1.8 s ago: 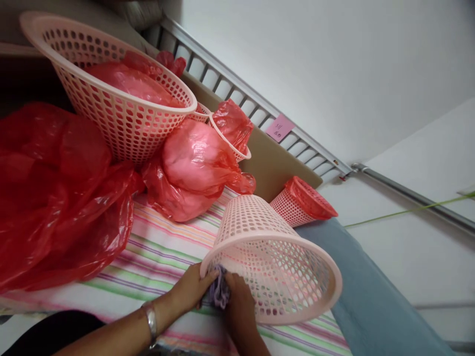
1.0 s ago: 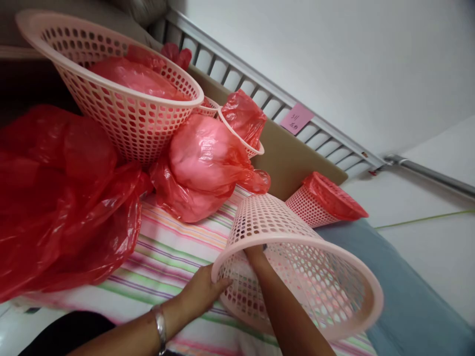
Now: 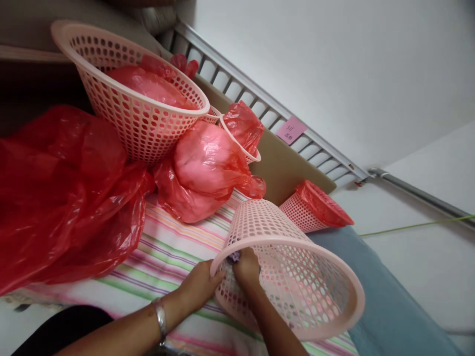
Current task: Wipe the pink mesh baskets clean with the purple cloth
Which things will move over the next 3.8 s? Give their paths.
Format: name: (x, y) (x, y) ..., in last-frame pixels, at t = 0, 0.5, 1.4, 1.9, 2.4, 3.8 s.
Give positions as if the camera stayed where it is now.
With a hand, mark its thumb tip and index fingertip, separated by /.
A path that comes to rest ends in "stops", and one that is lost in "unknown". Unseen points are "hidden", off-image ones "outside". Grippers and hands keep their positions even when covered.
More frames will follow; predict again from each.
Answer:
purple cloth: (235, 257) (234, 265) (230, 282) (234, 269) (238, 259) hidden
right hand: (239, 256)/(236, 249) (240, 229)/(236, 226) (230, 281)/(231, 275) unknown

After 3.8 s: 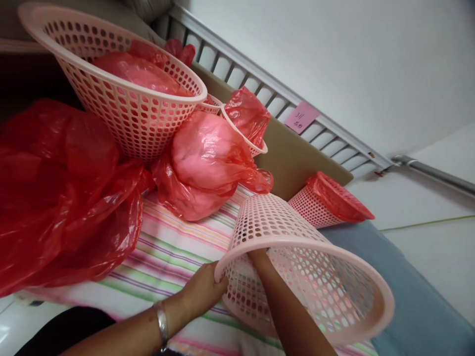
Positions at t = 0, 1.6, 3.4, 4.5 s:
empty pink mesh basket: (294, 267) (291, 270) (295, 271) (293, 279)
left hand: (227, 279)/(235, 277) (230, 283)/(233, 280) (232, 260)/(237, 267) (227, 257)/(229, 266)

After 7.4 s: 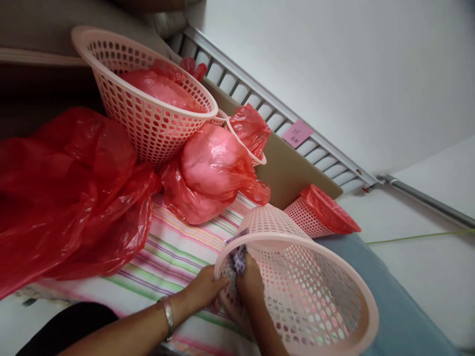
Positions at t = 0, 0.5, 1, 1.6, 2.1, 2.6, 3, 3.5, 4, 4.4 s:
purple cloth: (237, 264) (236, 282) (238, 268) (240, 254) (228, 300) (241, 266) (247, 249) (232, 289) (231, 293) (245, 248)
left hand: (235, 277)/(231, 287) (235, 274)/(232, 285) (233, 269)/(235, 277) (232, 267)/(232, 280) (232, 266)/(232, 272) stops
right hand: (240, 267)/(239, 256) (234, 291)/(234, 280) (246, 236)/(249, 233) (246, 262)/(245, 251) (234, 305)/(230, 293) (247, 242)/(249, 238) (250, 244)/(250, 238) (236, 296)/(235, 285) (235, 299)/(233, 286) (251, 252)/(250, 243)

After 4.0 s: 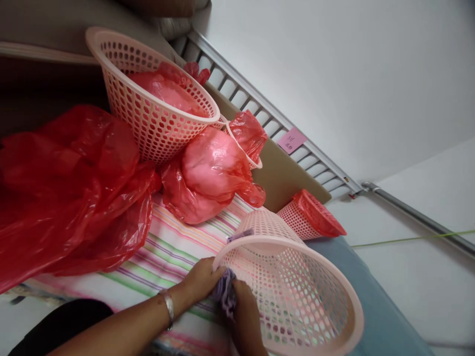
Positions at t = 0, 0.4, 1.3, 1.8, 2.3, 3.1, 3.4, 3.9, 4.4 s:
empty pink mesh basket: (284, 283) (285, 280) (282, 283) (274, 307) (281, 331) (293, 342) (297, 347) (285, 321) (273, 306)
purple cloth: (226, 292) (240, 249) (239, 244) (229, 290) (213, 341) (216, 345) (222, 326) (234, 305) (245, 288)
left hand: (226, 266)/(227, 273) (226, 266)/(229, 271) (225, 264)/(221, 277) (226, 305)/(213, 309) (218, 323)/(211, 335) (222, 334)/(219, 343) (229, 342)/(223, 351) (231, 332)/(219, 350) (232, 322)/(215, 340)
right hand: (229, 298)/(228, 285) (245, 252)/(245, 244) (247, 251)/(245, 243) (241, 299)/(233, 283) (233, 348)/(218, 326) (236, 354)/(221, 335) (241, 331)/(230, 314) (255, 268)/(245, 259) (254, 275)/(249, 263)

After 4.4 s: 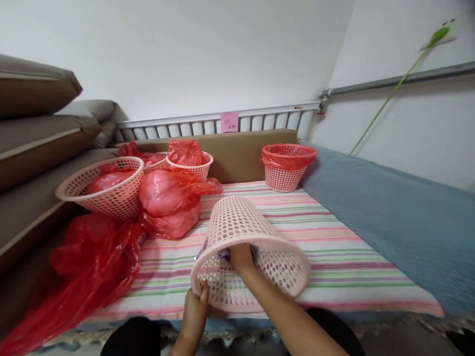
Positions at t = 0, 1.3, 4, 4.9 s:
empty pink mesh basket: (245, 254) (241, 253) (215, 254) (208, 260)
purple cloth: (229, 255) hidden (247, 283) (223, 252)
left hand: (208, 279)/(207, 296) (206, 274)/(208, 294) (241, 297)/(242, 284) unknown
right hand: (231, 243)/(226, 237) (230, 242)/(224, 230) (251, 265)/(246, 259) (252, 260)/(247, 260)

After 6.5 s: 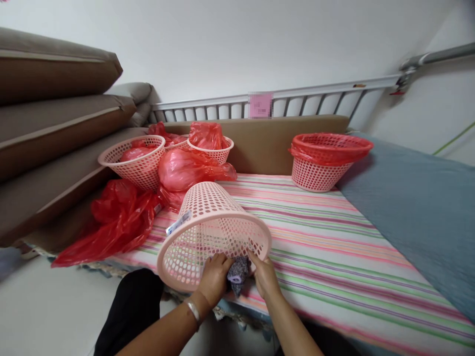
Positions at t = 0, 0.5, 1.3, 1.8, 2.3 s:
purple cloth: (238, 274) (223, 223) (229, 234) (238, 266) (220, 218)
left hand: (229, 269)/(235, 264) (217, 222)/(221, 221) (222, 232)/(226, 233) (231, 256)/(236, 255) (218, 215)/(216, 210)

